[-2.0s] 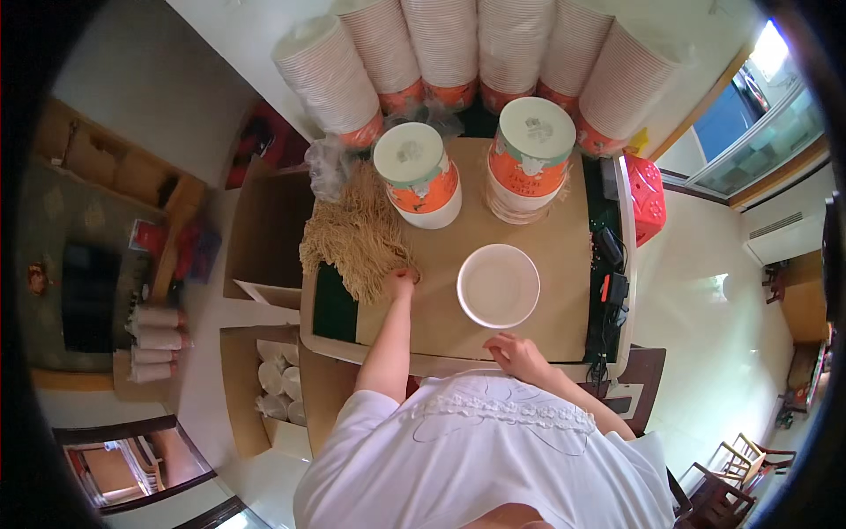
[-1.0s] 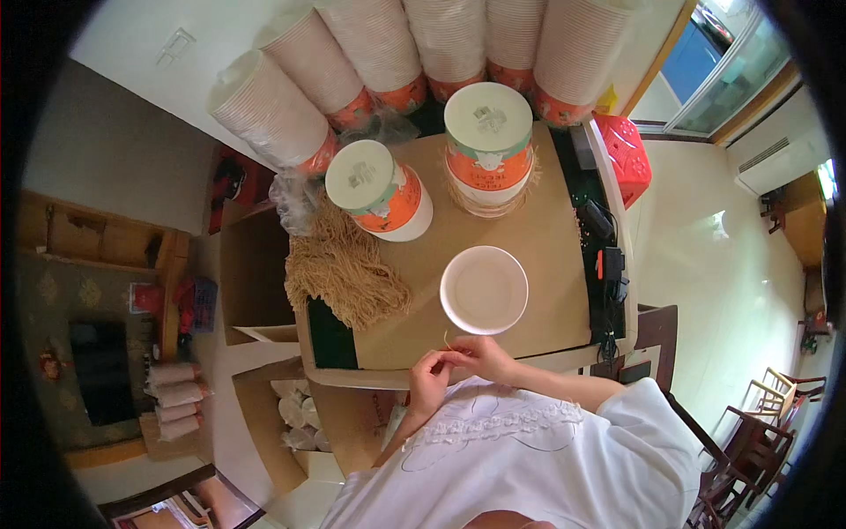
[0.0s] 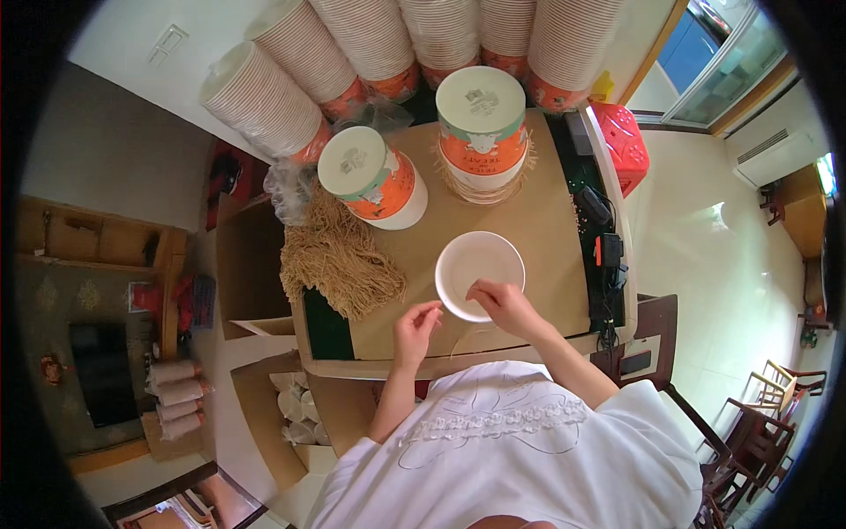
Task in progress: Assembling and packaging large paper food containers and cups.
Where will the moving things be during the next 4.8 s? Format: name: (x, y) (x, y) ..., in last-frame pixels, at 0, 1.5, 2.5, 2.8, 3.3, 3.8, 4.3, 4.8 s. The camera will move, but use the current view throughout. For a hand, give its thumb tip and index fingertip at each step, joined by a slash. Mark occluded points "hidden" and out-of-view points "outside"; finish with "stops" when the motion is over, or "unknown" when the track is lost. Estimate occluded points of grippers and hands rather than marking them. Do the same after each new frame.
large paper bucket with white interior: (480, 275) (479, 281) (484, 283) (484, 284) (487, 283) (495, 286) (496, 291) (502, 284)
single tan twine cord: (464, 332) (448, 320) (447, 315) (449, 318) (447, 321) (459, 325) (440, 313) (453, 308)
left hand: (437, 315)/(442, 306) (437, 312)/(437, 311) (444, 310)/(443, 306) (444, 314)/(442, 309) (439, 318)/(435, 311) (451, 306)/(448, 301) (435, 305)/(433, 302) (417, 293)/(417, 290)
right hand: (475, 293)/(472, 295) (460, 317)/(463, 314) (465, 307)/(463, 305) (470, 313)/(470, 309) (469, 329)/(469, 317) (472, 328)/(474, 318) (436, 305)/(430, 285) (448, 287)/(449, 284)

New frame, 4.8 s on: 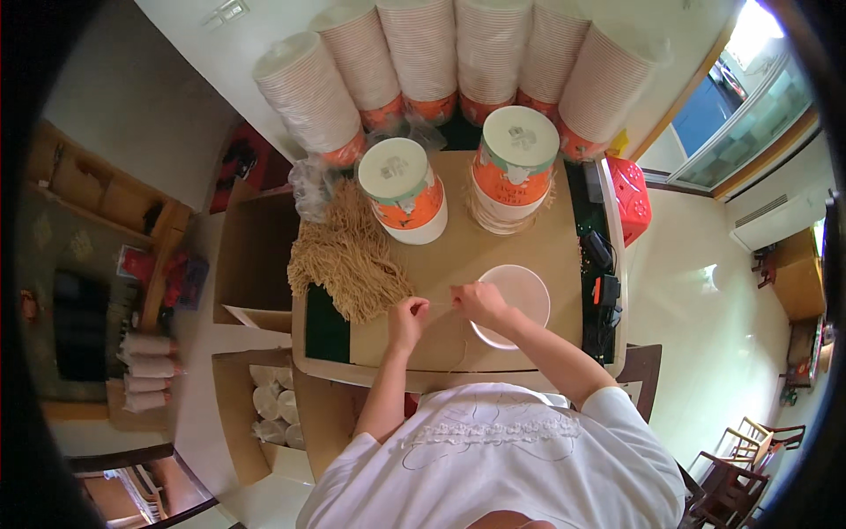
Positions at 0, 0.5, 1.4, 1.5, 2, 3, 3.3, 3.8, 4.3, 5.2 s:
large paper bucket with white interior: (509, 307) (513, 303) (510, 340) (512, 337) (501, 349) stops
single tan twine cord: (459, 324) (464, 315) (469, 319) (472, 318) (477, 308) (476, 301) (476, 301) (465, 300) stops
left hand: (426, 306)/(426, 303) (438, 293)/(437, 288) (460, 310)/(459, 309) (462, 306)/(462, 307) (477, 298)/(479, 296) (477, 298)/(481, 297) (477, 297)/(480, 297) (450, 308)/(448, 305) (472, 323)/(467, 318) (466, 324)/(469, 321)
right hand: (457, 303)/(458, 301) (463, 282)/(462, 279) (493, 294)/(495, 291) (493, 294)/(494, 291) (484, 292)/(485, 290) (485, 284)/(482, 286) (484, 285)/(488, 289) (483, 299)/(488, 298) (485, 303)/(485, 302) (479, 305)/(478, 303)

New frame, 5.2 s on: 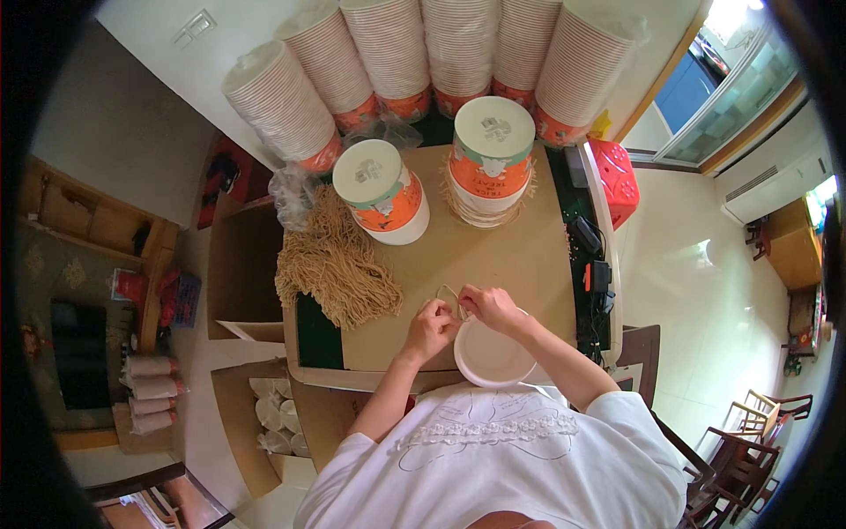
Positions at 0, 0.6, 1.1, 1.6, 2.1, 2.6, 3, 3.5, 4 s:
single tan twine cord: (453, 296) (453, 297) (457, 313) stops
left hand: (454, 323)/(458, 320) (460, 313)/(460, 315) (447, 310)/(452, 310) (445, 308)/(452, 311) (446, 311)/(451, 312) (446, 315)/(454, 316) (450, 317)/(454, 315) (455, 311)/(455, 309) (458, 307)/(458, 305)

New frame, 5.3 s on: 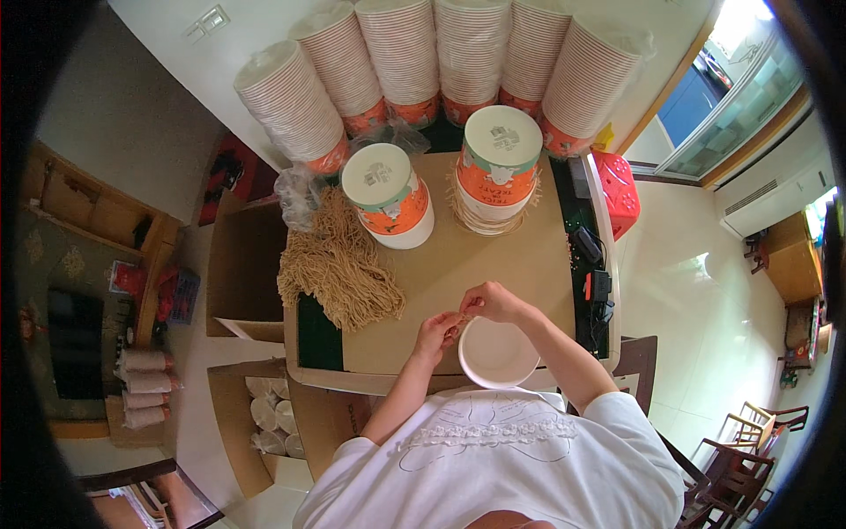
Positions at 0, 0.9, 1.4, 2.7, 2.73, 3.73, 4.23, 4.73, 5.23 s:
right hand: (469, 312)/(464, 310) (465, 320)/(466, 314) (465, 319)/(464, 310) (466, 316)/(468, 312) (466, 316)/(468, 312) (461, 326)/(467, 322) (462, 320)/(460, 315) (458, 327)/(465, 318) (460, 326)/(461, 325)

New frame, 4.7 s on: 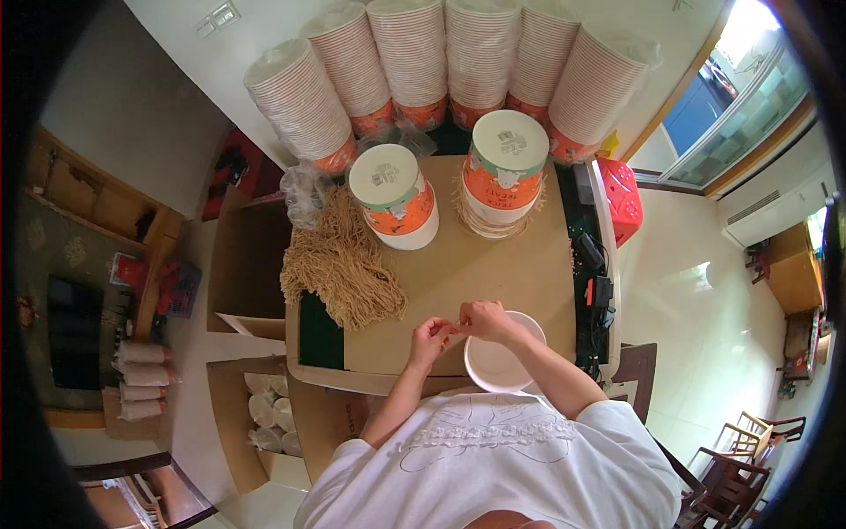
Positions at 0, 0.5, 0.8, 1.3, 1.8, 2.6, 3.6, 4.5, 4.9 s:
left hand: (450, 326)/(451, 326) (449, 327)/(450, 326) (447, 324)/(450, 325) (448, 326)/(450, 327) (449, 325)/(452, 328) (446, 326)/(449, 330) (442, 308)/(444, 307) (451, 306)/(452, 307) (443, 300)/(441, 302)
right hand: (460, 330)/(467, 321) (461, 329)/(463, 328) (460, 326)/(464, 321) (461, 326)/(465, 320) (460, 326)/(466, 321) (462, 326)/(462, 326) (463, 315)/(467, 315) (463, 305)/(463, 304) (471, 313)/(472, 313)

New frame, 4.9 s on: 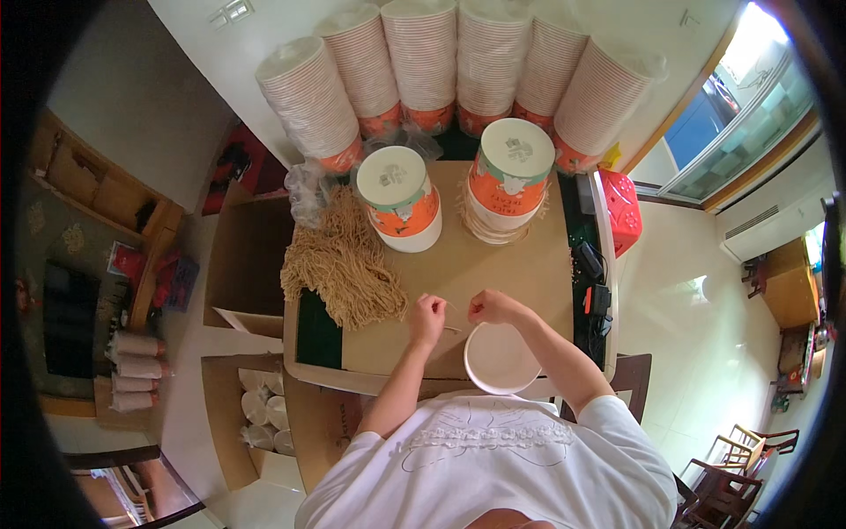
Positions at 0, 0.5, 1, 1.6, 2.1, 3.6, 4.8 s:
large paper bucket with white interior: (504, 356) (502, 359) (499, 358) (504, 358) (505, 358) (507, 360) (462, 341)
single tan twine cord: (452, 328) (430, 315) (430, 319) (431, 319) (432, 318) (434, 319) (551, 302)
left hand: (444, 303)/(443, 305) (470, 318)/(471, 312) (475, 309)/(474, 308) (474, 318)/(468, 318) (485, 323)/(487, 318) (489, 319)/(486, 317) (442, 310)/(451, 302)
right hand: (472, 317)/(473, 316) (478, 322)/(478, 322) (477, 314)/(479, 319) (492, 321)/(494, 324) (490, 317)/(492, 323) (504, 323)/(501, 327) (627, 258)/(623, 263)

